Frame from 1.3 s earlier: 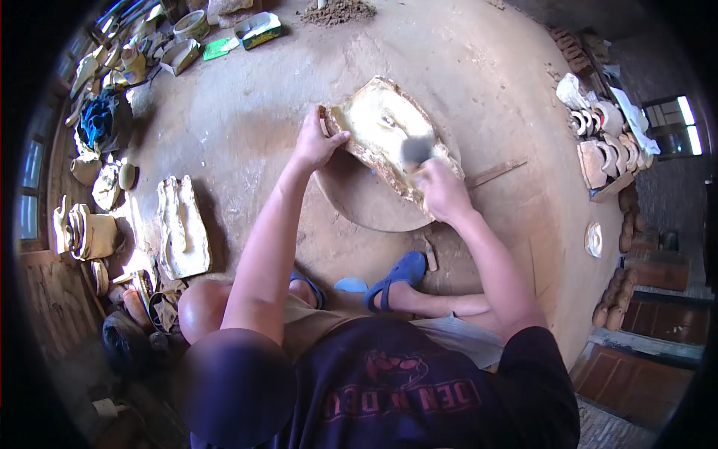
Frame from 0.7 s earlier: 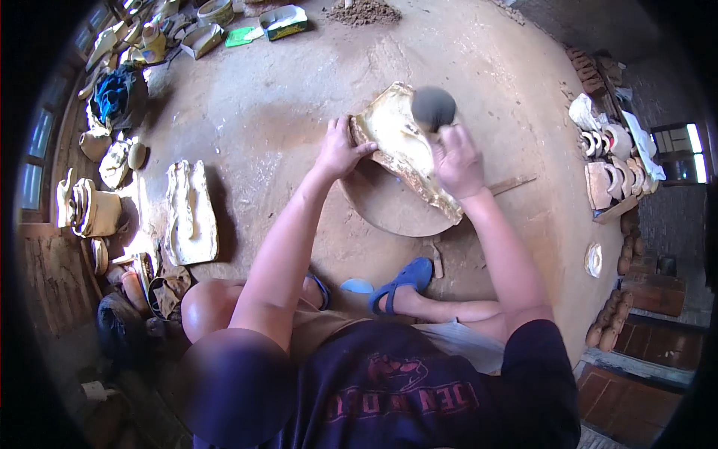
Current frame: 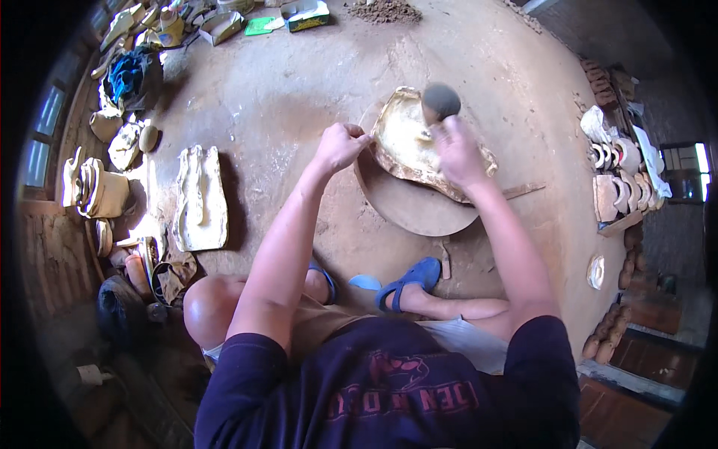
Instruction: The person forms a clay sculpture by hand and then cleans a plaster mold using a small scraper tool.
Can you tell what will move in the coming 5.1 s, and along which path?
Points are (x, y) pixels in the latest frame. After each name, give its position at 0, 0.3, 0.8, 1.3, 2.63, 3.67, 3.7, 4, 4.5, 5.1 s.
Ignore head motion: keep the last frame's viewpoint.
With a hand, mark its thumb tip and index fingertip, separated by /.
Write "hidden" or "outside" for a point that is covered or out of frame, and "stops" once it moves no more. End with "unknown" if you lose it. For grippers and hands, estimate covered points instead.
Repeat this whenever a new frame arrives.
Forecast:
cream plaster mold half: (424, 148) (430, 150) (433, 159) (440, 161) (442, 158) (442, 161) (444, 161) (442, 162) (445, 160) (436, 158)
round wooden brush with dark bristles: (440, 106) (417, 102) (411, 166) (460, 181) (474, 94) (452, 129) (456, 125) (462, 159) (467, 211) (491, 169)
left hand: (370, 136)/(363, 136) (364, 124)/(357, 123) (374, 151)/(373, 133) (400, 176)/(387, 150) (404, 165)/(393, 148) (409, 166)/(399, 156) (410, 165)/(401, 155) (408, 170)/(400, 165) (413, 173)/(403, 167) (408, 177)/(397, 175)
right hand: (431, 128)/(437, 133) (417, 137)/(426, 137) (425, 181)/(432, 176) (467, 194)/(476, 194) (481, 92)/(487, 97) (448, 152)/(457, 154) (450, 151)/(458, 153) (466, 169)/(475, 171) (472, 224)/(480, 225) (494, 191)/(496, 198)

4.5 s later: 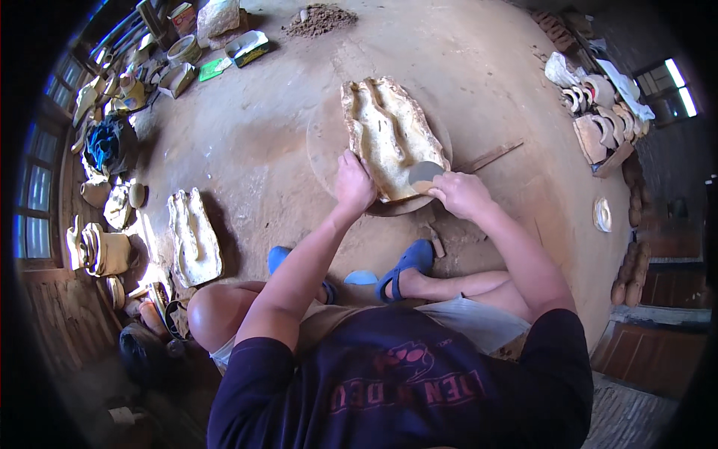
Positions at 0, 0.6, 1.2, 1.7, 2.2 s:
cream plaster mold half: (392, 138) (386, 140) (387, 142) (392, 139) (405, 152)
round wooden brush with dark bristles: (425, 178) (425, 128) (373, 112) (382, 67) (368, 126)
left hand: (365, 159)/(355, 157) (364, 165)/(355, 166) (366, 167)/(358, 170) (365, 166)/(357, 166) (341, 93)/(357, 98)
right hand: (434, 190)/(443, 189) (434, 148)/(441, 154) (380, 110)/(388, 110) (391, 62)/(398, 61) (357, 145)/(359, 105)

